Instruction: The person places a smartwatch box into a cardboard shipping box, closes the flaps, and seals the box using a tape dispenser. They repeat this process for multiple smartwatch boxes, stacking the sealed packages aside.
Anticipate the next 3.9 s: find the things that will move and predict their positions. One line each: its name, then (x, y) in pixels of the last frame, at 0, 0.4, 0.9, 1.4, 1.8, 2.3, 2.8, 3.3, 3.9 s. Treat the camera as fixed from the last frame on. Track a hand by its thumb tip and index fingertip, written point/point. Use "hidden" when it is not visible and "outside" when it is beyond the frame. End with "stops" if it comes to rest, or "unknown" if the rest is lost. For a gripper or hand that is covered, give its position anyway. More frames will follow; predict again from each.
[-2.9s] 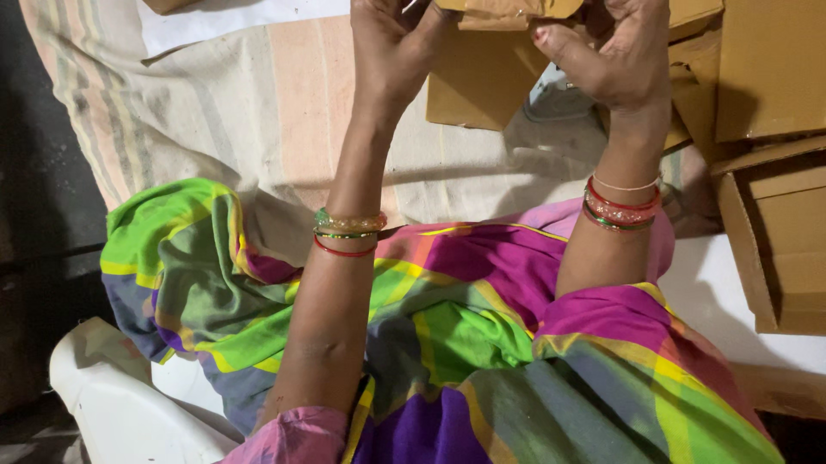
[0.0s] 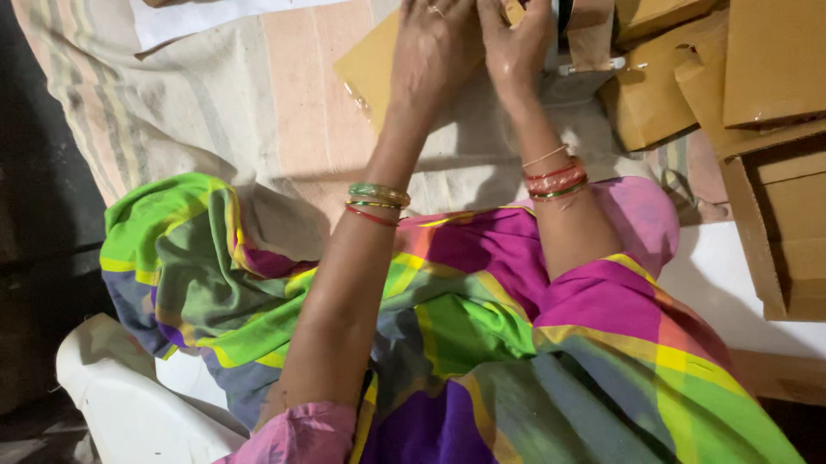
small brown cardboard shipping box: (416, 54) (415, 61) (419, 58) (422, 55) (416, 52) (389, 21) (400, 47) stops
left hand: (474, 26)/outside (488, 74)/(477, 11) (489, 74)/(483, 16) (488, 73)/(484, 25) (484, 62)/outside outside (350, 43)/(317, 50) (356, 48)/(308, 37) (350, 48)/(307, 39)

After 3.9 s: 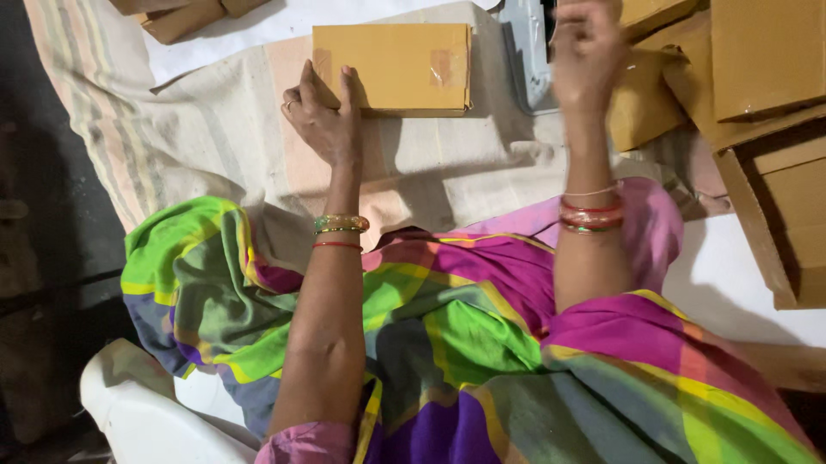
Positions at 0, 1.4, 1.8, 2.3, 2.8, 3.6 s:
small brown cardboard shipping box: (392, 68) (391, 62) (391, 60) (388, 58) (391, 62) (438, 48)
strip of brown packing tape: hidden (583, 54) (585, 55) (595, 92) (520, 63) (499, 21)
left hand: (347, 71)/(307, 65) (344, 68)/(306, 62) (344, 65)/(305, 61) (344, 64)/(306, 59) (345, 65)/(308, 57) (465, 101)/(437, 16)
right hand: (564, 32)/(559, 20) (591, 69)/(601, 73) (579, 71)/(590, 77) (589, 87)/(600, 90) (516, 65)/(520, 61) (501, 35)/(514, 24)

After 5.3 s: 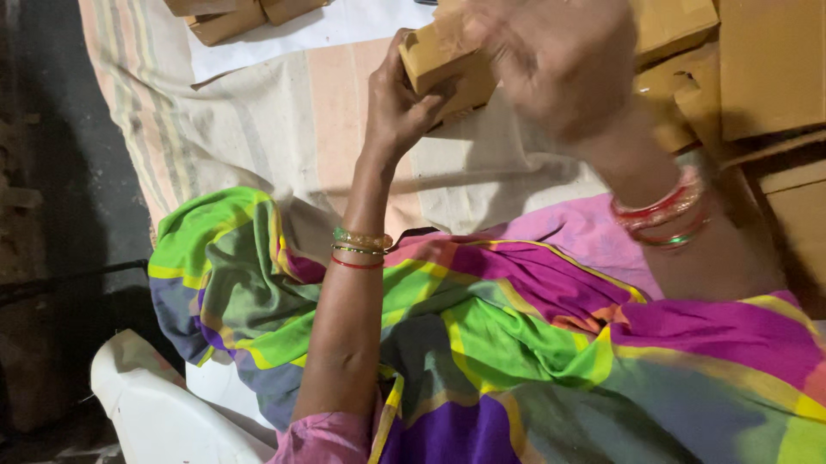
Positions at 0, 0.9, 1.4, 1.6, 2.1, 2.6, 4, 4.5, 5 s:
small brown cardboard shipping box: (454, 64) (449, 69) (486, 56) (428, 60) (424, 98) stops
left hand: (453, 82)/(432, 42) (461, 89)/(449, 55) (475, 88)/(462, 47) (445, 92)/(451, 49) (460, 127)/(421, 76) (387, 95)/(349, 86) (374, 87)/(350, 111) (364, 95)/(356, 87) (375, 104)/(365, 79)
right hand: (488, 46)/(482, 10) (456, 23)/(465, 30) (504, 44)/(523, 17) (630, 32)/(618, 26) (469, 89)/(505, 50) (476, 64)/(492, 72) (497, 74)/(503, 87) stops

